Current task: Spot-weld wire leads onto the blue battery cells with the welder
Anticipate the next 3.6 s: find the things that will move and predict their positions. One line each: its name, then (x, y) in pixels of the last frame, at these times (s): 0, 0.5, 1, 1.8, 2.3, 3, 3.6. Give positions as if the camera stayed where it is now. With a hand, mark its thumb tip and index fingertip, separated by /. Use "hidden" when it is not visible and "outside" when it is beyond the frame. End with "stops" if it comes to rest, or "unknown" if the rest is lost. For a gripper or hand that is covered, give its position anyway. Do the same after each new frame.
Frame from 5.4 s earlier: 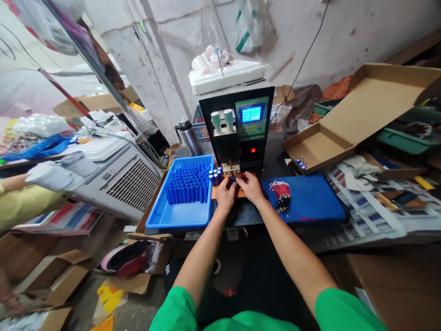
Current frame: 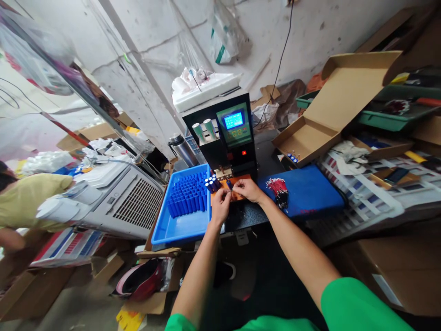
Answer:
red and black wire lead: (233, 190) (237, 183) (235, 183) (235, 179) hidden hidden hidden
left hand: (231, 192)/(231, 196) (236, 195)/(236, 183) (231, 188)/(231, 187) stops
right hand: (232, 189)/(235, 190) (238, 180)/(240, 183) (238, 178)/(240, 182) (236, 177)/(238, 180) (231, 179)/(233, 182) stops

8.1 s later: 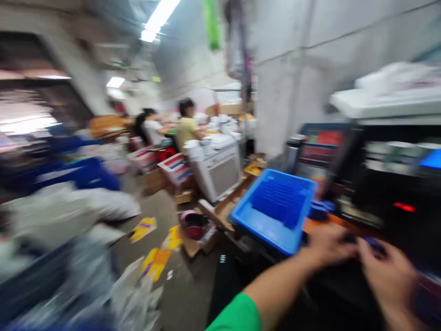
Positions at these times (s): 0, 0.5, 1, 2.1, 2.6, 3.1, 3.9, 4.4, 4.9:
red and black wire lead: hidden hidden hidden hidden hidden hidden (421, 265) (385, 244) (364, 237)

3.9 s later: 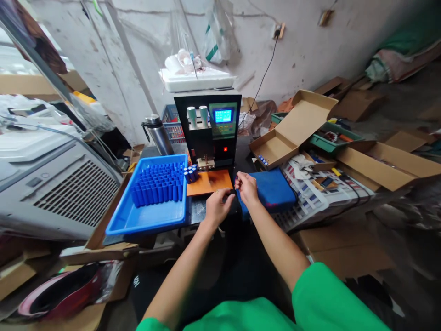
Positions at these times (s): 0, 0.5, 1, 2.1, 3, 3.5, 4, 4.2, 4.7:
red and black wire lead: (236, 187) (222, 186) (214, 189) (221, 178) (210, 173) hidden hidden hidden (212, 178)
left hand: (232, 195)/(231, 191) (215, 193)/(216, 194) (212, 191)/(211, 196) (207, 184)/(205, 181) (209, 180)/(208, 175) (209, 180)/(208, 175) (210, 180)/(209, 175) (210, 180)/(209, 175) (205, 183)/(205, 178)
right hand: (238, 171)/(240, 176) (225, 178)/(224, 182) (213, 189)/(215, 192) (220, 178)/(221, 181) (210, 172)/(209, 174) (210, 173)/(209, 174) (212, 173)/(213, 177) (212, 176)/(215, 182) (213, 175)/(217, 181)

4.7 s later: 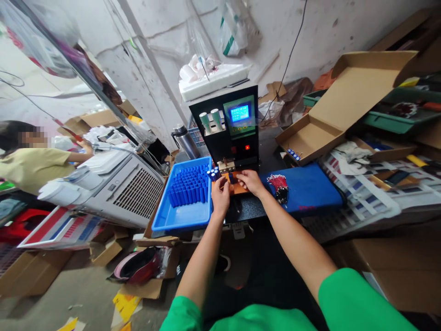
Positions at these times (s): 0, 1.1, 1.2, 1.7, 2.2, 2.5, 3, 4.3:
blue battery cell: (226, 178) (228, 186) (227, 186) (234, 185) (229, 178) stops
left hand: (227, 182)/(227, 177) (231, 185)/(233, 187) (230, 186)/(231, 186) (236, 188)/(236, 177) (233, 179)/(233, 181) (233, 179)/(234, 177) stops
right hand: (234, 174)/(240, 180) (232, 183)/(234, 184) (233, 182)/(235, 183) (240, 171)/(243, 175) (239, 170)/(242, 175) (239, 170)/(241, 175) (232, 171)/(235, 175) (231, 171)/(233, 175)

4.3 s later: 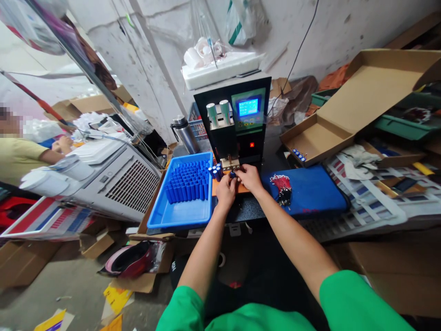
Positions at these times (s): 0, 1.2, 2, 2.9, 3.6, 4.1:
blue battery cell: (232, 176) (232, 176) (233, 176) (240, 175) (289, 146) hidden
right hand: (235, 169)/(236, 173) (234, 169)/(236, 174) (233, 169)/(236, 173) (238, 173)/(239, 175) (288, 138)/(289, 147) (287, 141)/(285, 144)

